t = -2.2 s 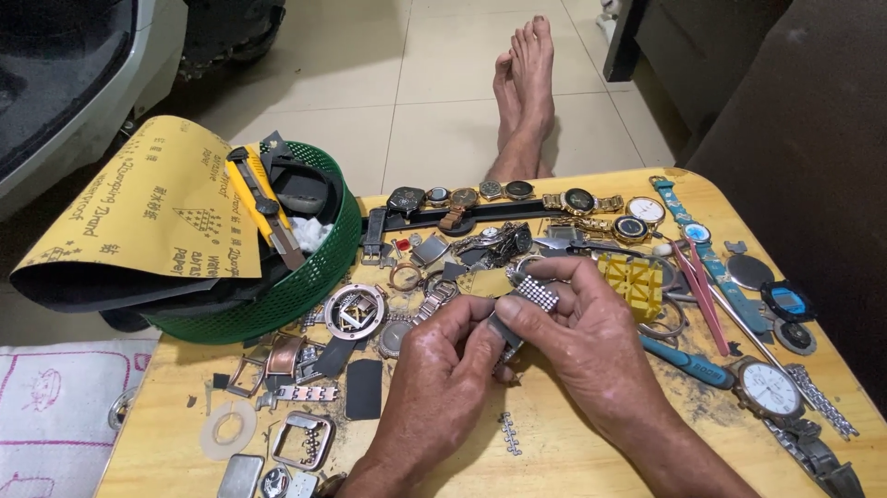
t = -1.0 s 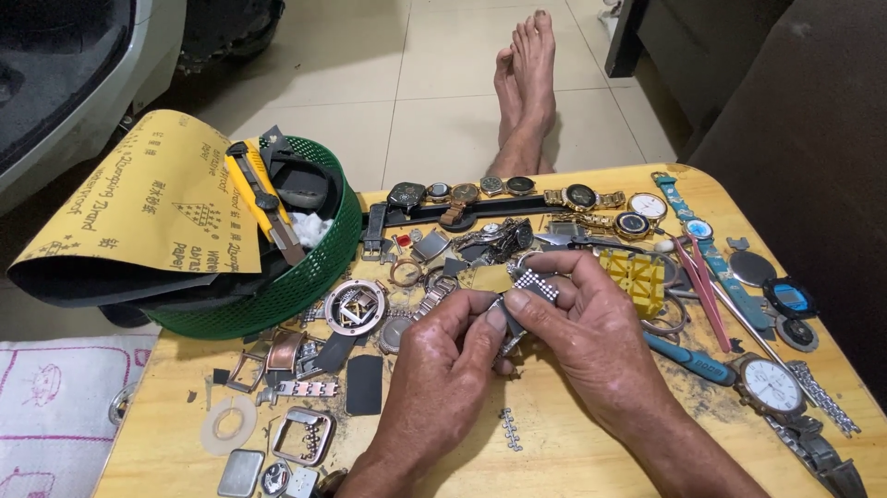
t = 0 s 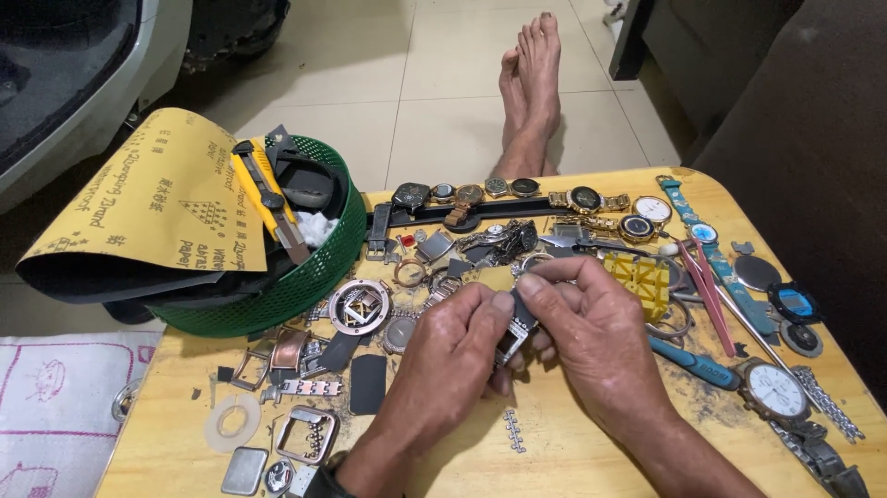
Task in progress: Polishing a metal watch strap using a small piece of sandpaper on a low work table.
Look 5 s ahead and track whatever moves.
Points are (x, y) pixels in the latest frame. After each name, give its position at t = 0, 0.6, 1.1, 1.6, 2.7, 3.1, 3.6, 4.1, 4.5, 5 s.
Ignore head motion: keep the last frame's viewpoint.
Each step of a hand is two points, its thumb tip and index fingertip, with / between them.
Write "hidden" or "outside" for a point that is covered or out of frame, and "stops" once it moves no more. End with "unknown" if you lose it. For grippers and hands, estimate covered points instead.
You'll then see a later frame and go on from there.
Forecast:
silver metal link watch strap: (514, 335) (493, 306) (509, 332) (512, 336) (506, 333) (495, 300) (498, 339) (501, 342) (502, 333) (495, 292)
small dark grey sandpaper piece: (524, 307) (519, 310) (520, 307) (520, 312) (513, 310) (507, 321) (506, 323) (508, 324) (510, 311) (503, 323)
left hand: (504, 302)/(515, 334) (477, 290)/(492, 308) (501, 304)/(516, 323) (498, 317)/(518, 327) (496, 306)/(515, 322) (488, 303)/(510, 318) stops
right hand: (532, 292)/(531, 279) (534, 296)/(523, 278) (522, 294)/(520, 281) (523, 295)/(520, 289) (523, 296)/(518, 286) (510, 306)/(508, 297) (512, 306)/(510, 297) (510, 307)/(512, 298) (521, 298)/(523, 290) (511, 309)/(512, 304)

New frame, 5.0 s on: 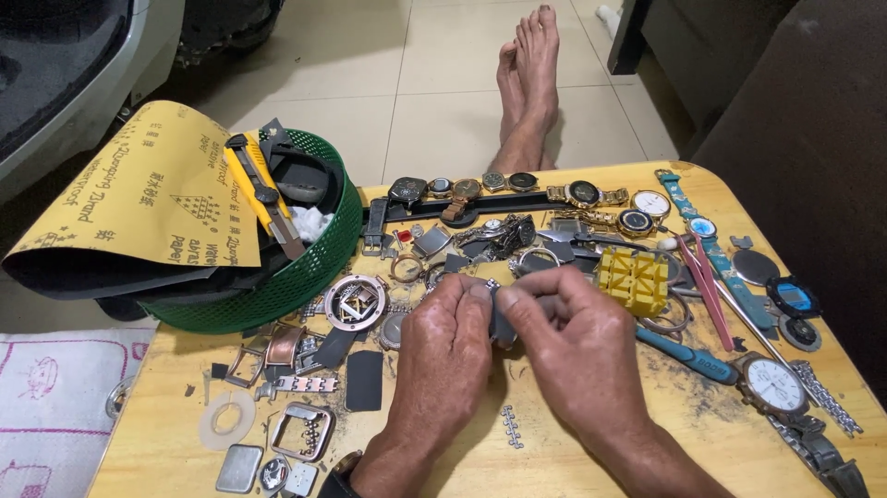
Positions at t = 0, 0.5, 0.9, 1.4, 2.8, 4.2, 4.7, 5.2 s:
silver metal link watch strap: (492, 288) (497, 328) (494, 324) (494, 334) (502, 324) (504, 331) hidden hidden
small dark grey sandpaper piece: (500, 320) (505, 306) (504, 305) (500, 315) (509, 297) (508, 308) (525, 319) (532, 300)
left hand: (483, 294)/(507, 313) (485, 296)/(502, 320) (479, 294)/(503, 317) (486, 291)/(501, 321) (483, 289)/(497, 334) (492, 291)/(501, 331) (498, 289)/(505, 334) (503, 291)/(512, 331)
right hand: (509, 305)/(510, 300) (516, 295)/(520, 290) (518, 299)/(523, 293) (512, 302)/(514, 303) (524, 296)/(522, 284) (519, 305)/(519, 298) (503, 320)/(497, 300) (517, 298)/(513, 288)

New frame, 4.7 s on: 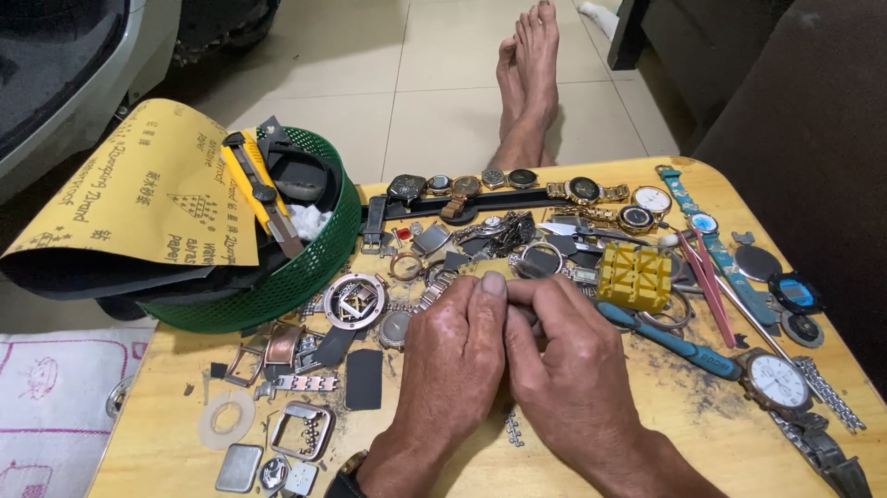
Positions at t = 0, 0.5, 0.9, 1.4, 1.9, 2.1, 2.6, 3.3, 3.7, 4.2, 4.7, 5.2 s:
silver metal link watch strap: hidden hidden hidden (498, 325) (486, 303) (486, 302) (492, 287) (492, 331) (480, 288) (487, 302) (495, 327) (494, 322)
small dark grey sandpaper piece: (524, 315) (531, 297) (520, 299) (505, 301) (500, 299) (497, 304) (495, 318) (499, 316) (501, 302) (504, 307) (513, 315) (509, 321)
left hand: (496, 285)/(504, 331) (502, 288)/(511, 328) (496, 285)/(508, 327) (489, 286)/(500, 328) (468, 283)/(489, 308) (474, 284)/(489, 312) (479, 284)/(496, 305) (482, 283)/(491, 320) (493, 309)/(514, 291) (492, 312)/(513, 326) (481, 319)/(522, 334) (492, 314)/(515, 327)
right hand: (502, 317)/(496, 297) (516, 295)/(512, 285) (507, 317)/(499, 305) (520, 294)/(518, 283) (519, 300)/(518, 286) (516, 300)/(514, 290) (509, 309)/(503, 301) (512, 304)/(504, 301) (515, 302)/(504, 278) (513, 306)/(510, 290) (523, 306)/(522, 295) (517, 311)/(515, 303)

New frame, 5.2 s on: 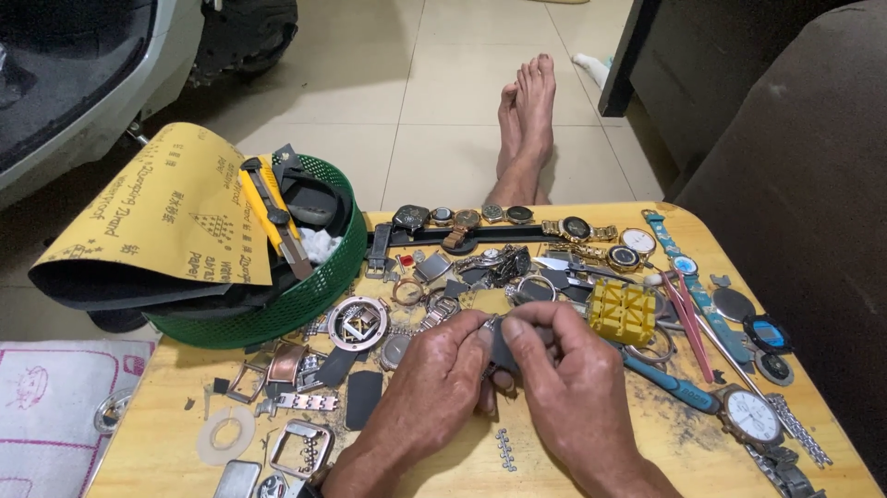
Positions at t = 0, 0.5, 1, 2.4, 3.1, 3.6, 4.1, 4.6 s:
silver metal link watch strap: (489, 346) (498, 351) (500, 354) (507, 360) (488, 337) (490, 336) (493, 341) (493, 346)
small dark grey sandpaper piece: (503, 346) (508, 333) (506, 333) (509, 331) (499, 336) (509, 323) (505, 324) (504, 328)
left hand: (487, 338)/(508, 352) (489, 336)/(509, 360) (488, 339)/(510, 354) (495, 345)/(513, 364) (482, 331)/(507, 356) (477, 324)/(501, 343) (493, 342)/(509, 353) (493, 355)/(508, 363)
right hand: (511, 336)/(508, 329) (512, 322)/(514, 306) (516, 320)/(518, 320) (519, 319)/(519, 321) (510, 327)/(511, 327) (515, 319)/(520, 313) (513, 321)/(512, 310) (513, 327)/(513, 318)

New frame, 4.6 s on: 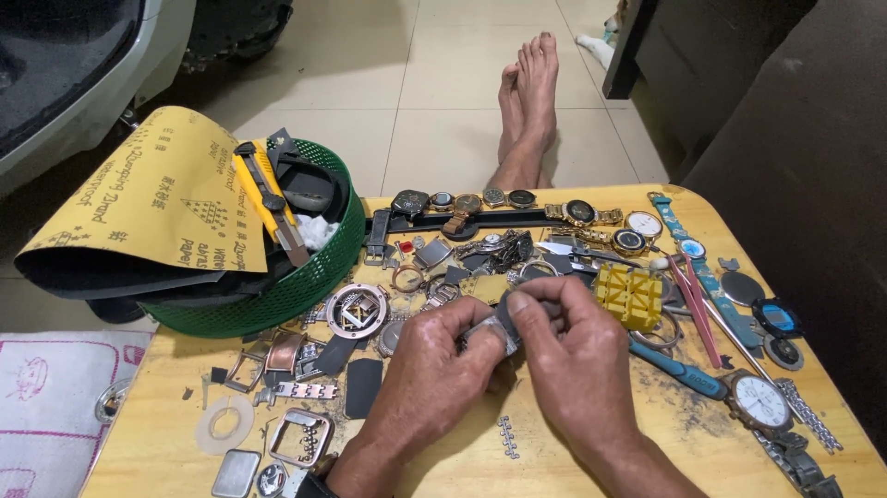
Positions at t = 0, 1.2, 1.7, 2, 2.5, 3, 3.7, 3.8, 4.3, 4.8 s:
left hand: (496, 343)/(512, 351) (494, 322)/(508, 349) (493, 327)/(511, 339) (493, 319)/(506, 336) (491, 319)/(506, 335) (489, 315)/(502, 327) (488, 317)/(502, 339) (492, 320)/(502, 344) (492, 319)/(506, 340) (493, 326)/(507, 347)
right hand: (516, 314)/(516, 305) (521, 307)/(516, 295) (516, 316)/(513, 293) (516, 320)/(508, 296) (516, 319)/(506, 301) (512, 322)/(501, 311) (515, 316)/(518, 276) (511, 312)/(514, 279) (516, 314)/(516, 286) (517, 311)/(514, 298)

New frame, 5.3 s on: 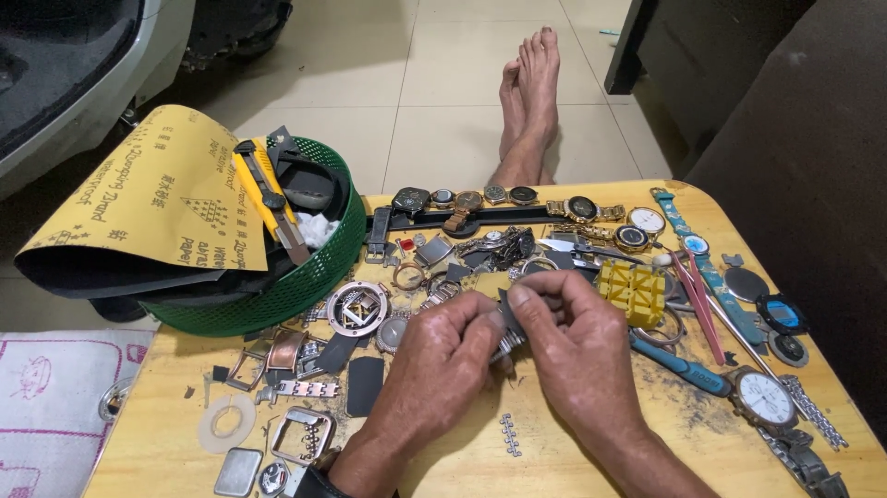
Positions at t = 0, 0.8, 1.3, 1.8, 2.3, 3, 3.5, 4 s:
silver metal link watch strap: (506, 339) (505, 342) (504, 342) (501, 341) (495, 344) (485, 320) (494, 336) (495, 328)
left hand: (496, 325)/(510, 342) (495, 323)/(509, 342) (494, 325)/(516, 336) (486, 324)/(514, 337) (486, 316)/(511, 330) (480, 304)/(505, 303) (490, 308)/(504, 333) (481, 301)/(503, 330)
right hand: (517, 306)/(517, 296) (518, 306)/(517, 297) (518, 307)/(518, 297) (519, 304)/(521, 294) (512, 306)/(513, 297) (514, 305)/(517, 296) (520, 304)/(529, 280) (521, 296)/(530, 282)

